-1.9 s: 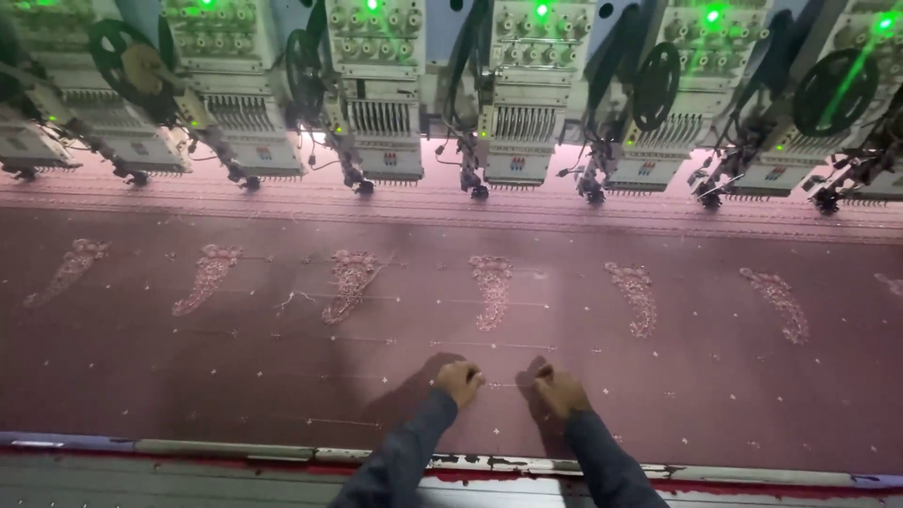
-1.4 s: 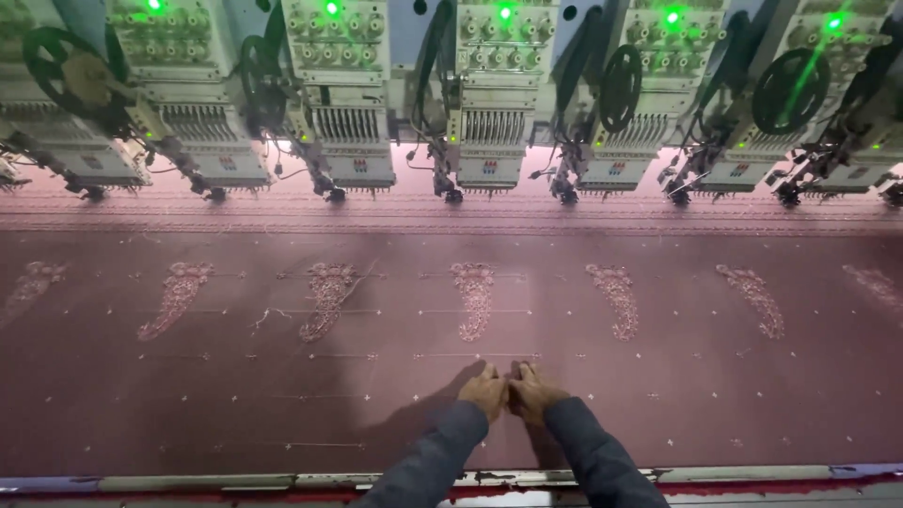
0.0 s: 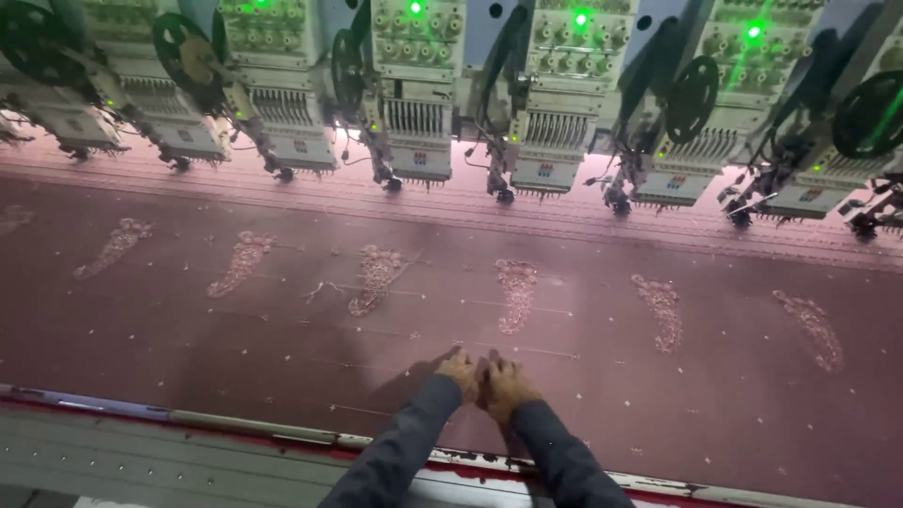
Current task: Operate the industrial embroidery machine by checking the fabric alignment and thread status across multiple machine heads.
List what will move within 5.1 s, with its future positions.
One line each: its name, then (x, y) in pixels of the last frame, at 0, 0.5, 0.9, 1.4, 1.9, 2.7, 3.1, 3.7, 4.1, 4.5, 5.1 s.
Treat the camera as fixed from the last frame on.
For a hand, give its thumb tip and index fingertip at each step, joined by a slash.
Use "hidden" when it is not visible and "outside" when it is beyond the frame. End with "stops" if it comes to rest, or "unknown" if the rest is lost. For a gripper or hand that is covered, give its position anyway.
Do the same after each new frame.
small thread snips: (490, 367) (480, 379) (508, 408) (505, 359) (490, 357) (576, 409) (547, 372) (542, 373) (570, 398) (584, 379) (576, 366)
left hand: (479, 383)/(477, 369) (473, 382)/(479, 368) (493, 404)/(496, 404) (474, 361)/(485, 346) (478, 365)/(482, 365) (537, 381)/(530, 380) (537, 383)/(527, 382) (530, 393)/(525, 394) (570, 420)/(553, 427) (549, 384)/(546, 387) (576, 360)/(566, 358)
right hand: (486, 397)/(483, 356) (475, 390)/(476, 379) (511, 413)/(506, 406) (484, 372)/(508, 351) (482, 371)/(486, 358) (569, 398)/(561, 388) (540, 368)/(536, 361) (538, 363)/(542, 359) (565, 394)/(571, 388) (573, 377)/(587, 380) (569, 364)/(572, 372)

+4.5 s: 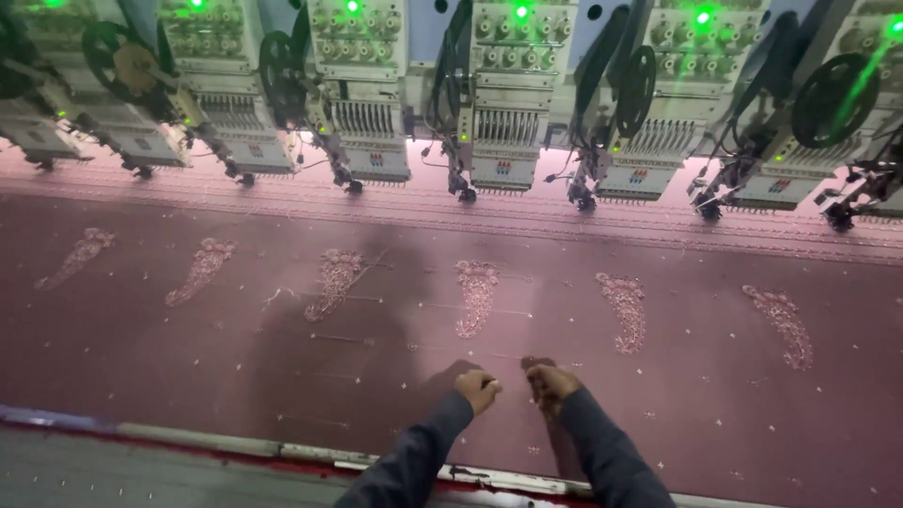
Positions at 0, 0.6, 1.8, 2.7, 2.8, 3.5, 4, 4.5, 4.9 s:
small thread snips: (536, 378) (528, 365) (500, 352) (489, 345) (488, 347) (470, 352) (471, 350) (476, 360) (475, 367)
loose pink thread: (473, 353) (488, 349) (467, 345) (468, 342) (466, 340) (463, 336) (462, 345) (469, 352) (463, 358)
left hand: (501, 384)/(500, 386) (531, 359)/(523, 357) (478, 337)/(477, 340) (461, 358)/(458, 340) (460, 356)/(458, 336) (470, 347)/(461, 342) (471, 345)/(451, 344) (470, 353)/(468, 357) (462, 357)/(470, 366)
right hand: (526, 375)/(539, 379) (521, 362)/(525, 371) (490, 360)/(495, 353) (484, 358)/(490, 345) (487, 360)/(491, 347) (470, 360)/(469, 353) (465, 355)/(465, 354) (480, 362)/(468, 362) (479, 365)/(472, 367)

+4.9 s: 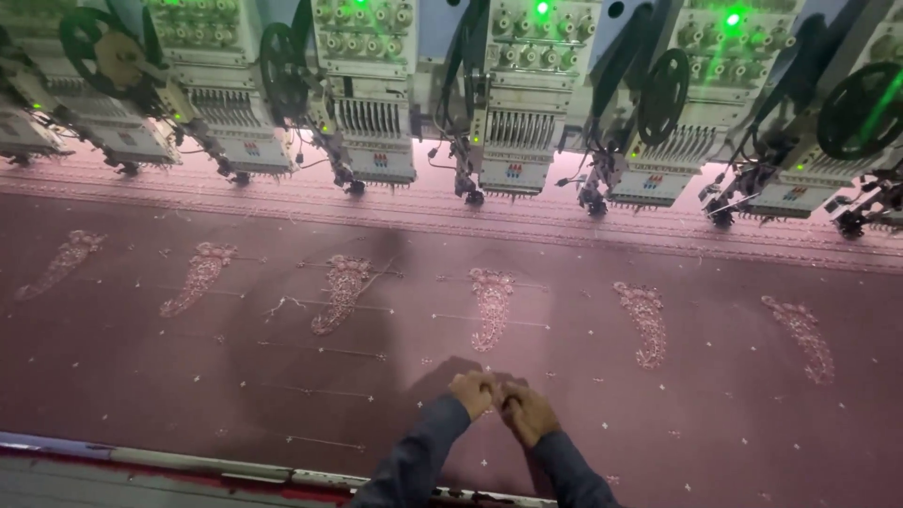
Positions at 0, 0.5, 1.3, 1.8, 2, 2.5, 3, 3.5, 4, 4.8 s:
small thread snips: (506, 401) (531, 356) (530, 369) (526, 392) (526, 409) (579, 374) (569, 372) (564, 363) (535, 398) (452, 328)
left hand: (490, 388)/(499, 396) (498, 364)/(505, 345) (460, 330)/(479, 325) (480, 330)/(487, 327) (463, 312)/(469, 312) (519, 356)/(521, 363) (565, 370)/(579, 360) (560, 362)/(570, 357) (514, 397)/(519, 398) (451, 339)/(443, 341)
right hand: (511, 399)/(503, 400) (508, 371)/(526, 365) (532, 378)/(526, 382) (525, 394)/(518, 398) (525, 421)/(521, 424) (573, 373)/(572, 376) (558, 367)/(567, 369) (559, 370)/(551, 377) (534, 402)/(529, 410) (444, 325)/(449, 331)

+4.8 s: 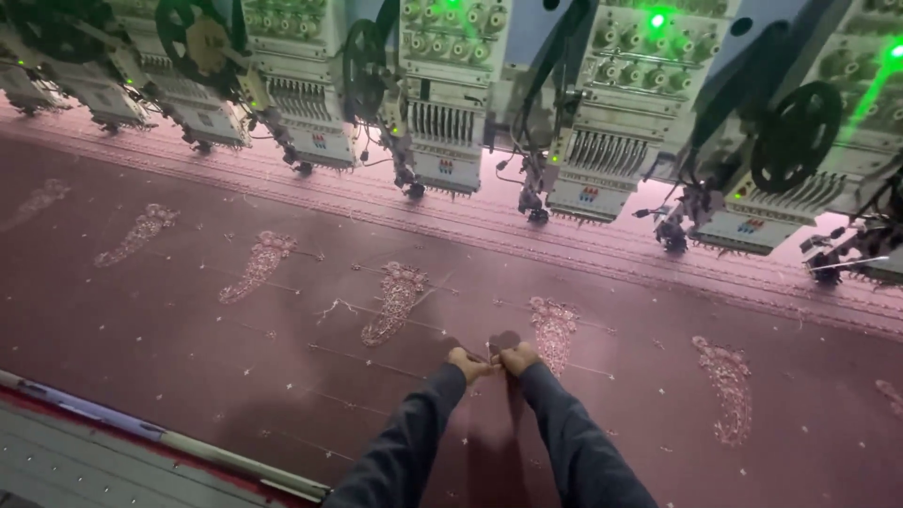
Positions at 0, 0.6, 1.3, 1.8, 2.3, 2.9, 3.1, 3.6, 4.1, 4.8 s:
small thread snips: (498, 356) (496, 345) (550, 412) (589, 376) (579, 353) (581, 361) (567, 363) (569, 371) (586, 422) (641, 377)
loose pink thread: (550, 361) (550, 361) (550, 361) (550, 361) (550, 361) (550, 361) (550, 362) (550, 362) (575, 396) hidden
loose pink thread: (555, 315) (555, 315) (555, 315) (555, 315) (555, 315) (555, 315) (555, 315) (555, 315) (555, 315) (594, 340)
left hand: (497, 370)/(487, 369) (487, 363)/(483, 367) (526, 411)/(521, 409) (519, 394)/(507, 383) (513, 391)/(510, 391) (528, 391)/(526, 393) (526, 368)/(533, 368) (536, 364)/(539, 365) (574, 401)/(566, 401) (595, 347)/(597, 346)
right hand: (490, 351)/(495, 357) (490, 337)/(482, 331) (542, 402)/(553, 404) (581, 362)/(585, 368) (577, 342)/(574, 341) (578, 370)/(573, 358) (550, 373)/(565, 364) (572, 386)/(561, 375) (587, 423)/(576, 423) (636, 370)/(635, 371)

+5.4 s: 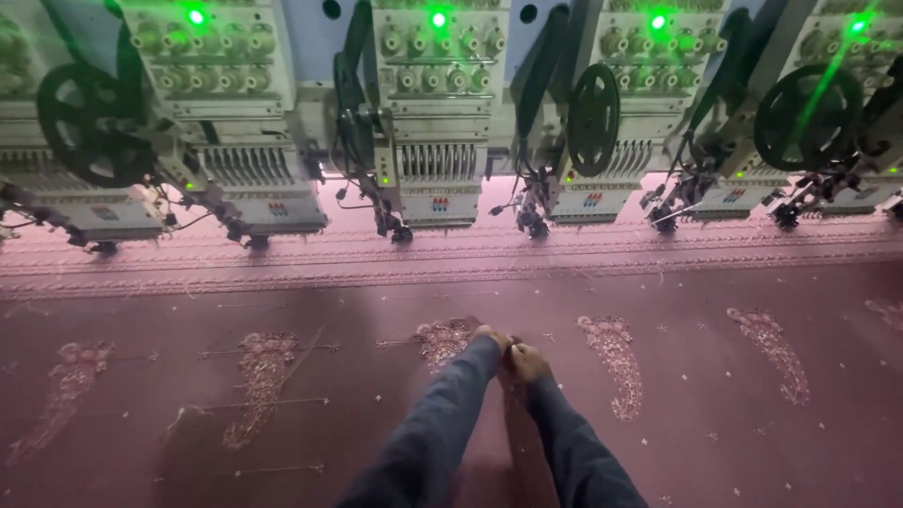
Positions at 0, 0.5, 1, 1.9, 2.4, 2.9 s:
small thread snips: (514, 349) (507, 371) (486, 349) (457, 321) (457, 335) (477, 378)
loose pink thread: (473, 337) (493, 356) (438, 320) (436, 314) (442, 323) (454, 364)
left hand: (510, 341)/(507, 337) (508, 365)/(501, 364) (439, 317)/(435, 310) (436, 327)/(433, 317) (435, 340)/(441, 333) (449, 372)/(464, 368)
right hand: (501, 353)/(502, 353) (491, 379)/(492, 398) (472, 356)/(476, 349) (455, 334)/(458, 322) (459, 340)/(453, 331) (485, 386)/(473, 377)

